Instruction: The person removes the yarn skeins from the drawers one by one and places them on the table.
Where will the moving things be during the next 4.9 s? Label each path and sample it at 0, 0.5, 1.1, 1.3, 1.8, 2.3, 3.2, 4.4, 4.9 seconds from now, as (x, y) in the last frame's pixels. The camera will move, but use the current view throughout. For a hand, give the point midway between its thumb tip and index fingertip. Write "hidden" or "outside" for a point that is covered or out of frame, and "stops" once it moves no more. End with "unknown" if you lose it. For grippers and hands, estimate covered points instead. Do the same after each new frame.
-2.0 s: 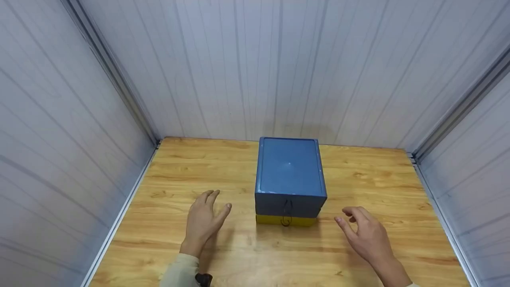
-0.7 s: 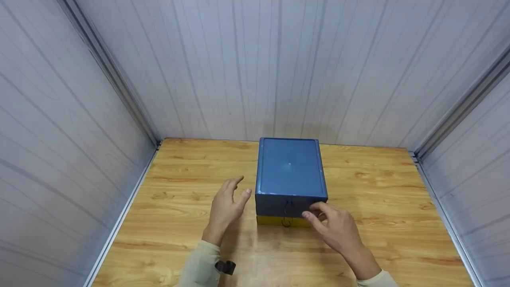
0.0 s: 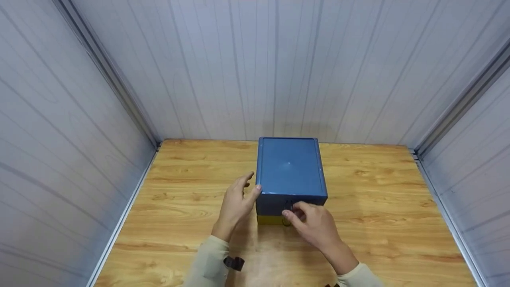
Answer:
top blue plastic drawer: (288, 202) (290, 202) (290, 206) (291, 208) (292, 213) (292, 219) (293, 228) stops
right hand: (284, 211) (285, 212) (286, 220) (287, 223) (290, 234) (290, 248) (292, 270) (306, 256) (305, 237)

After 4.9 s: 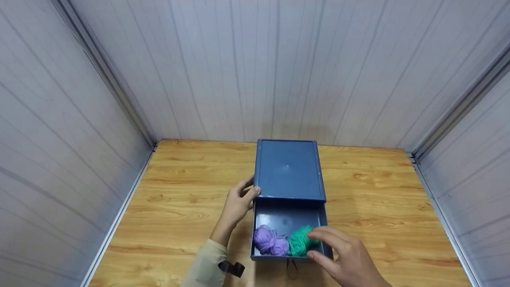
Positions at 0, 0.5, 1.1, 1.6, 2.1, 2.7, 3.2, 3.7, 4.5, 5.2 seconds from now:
green yarn skein: (302, 240) (302, 240) (302, 240) (299, 242) (299, 242) (300, 230) (309, 213) (329, 205) (347, 204) (346, 210)
right hand: (304, 242) (296, 234) (292, 236) (287, 238) (292, 237) (293, 218) (308, 204) (328, 195) (346, 192) (346, 200)

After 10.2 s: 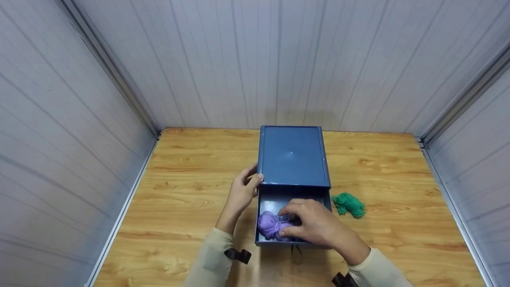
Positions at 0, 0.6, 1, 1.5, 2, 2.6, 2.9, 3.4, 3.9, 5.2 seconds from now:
purple yarn skein: (274, 226) (275, 227) (279, 224) (289, 218) (301, 208) (326, 197) (341, 194) (354, 192) (365, 196) (375, 205)
right hand: (276, 224) (278, 223) (282, 221) (292, 214) (308, 206) (332, 194) (345, 191) (357, 189) (368, 192) (377, 203)

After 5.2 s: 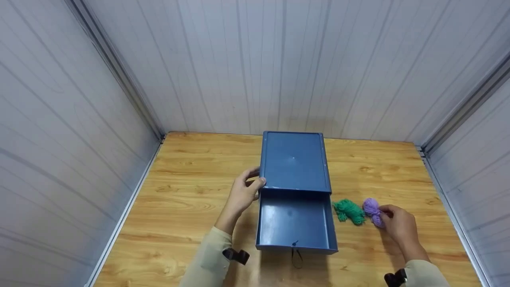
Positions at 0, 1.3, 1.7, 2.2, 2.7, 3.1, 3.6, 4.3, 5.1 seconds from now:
right hand: (377, 210) (356, 195) (346, 204) (338, 213) (325, 232) (313, 244) (302, 262) (299, 275) (295, 269)

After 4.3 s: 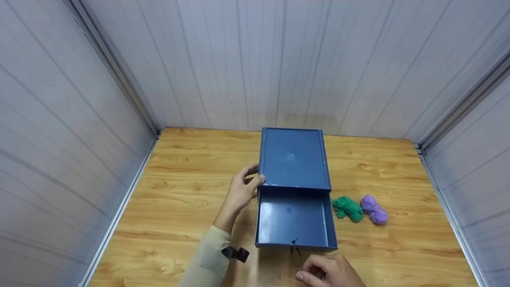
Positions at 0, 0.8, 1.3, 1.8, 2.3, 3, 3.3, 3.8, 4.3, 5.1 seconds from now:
top blue plastic drawer: (296, 218) (296, 218) (296, 215) (295, 210) (294, 204) (293, 198) stops
right hand: (298, 273) (294, 267) (293, 256) (293, 245) (291, 229) (289, 213) (289, 209) (290, 208) (292, 212) (288, 215)

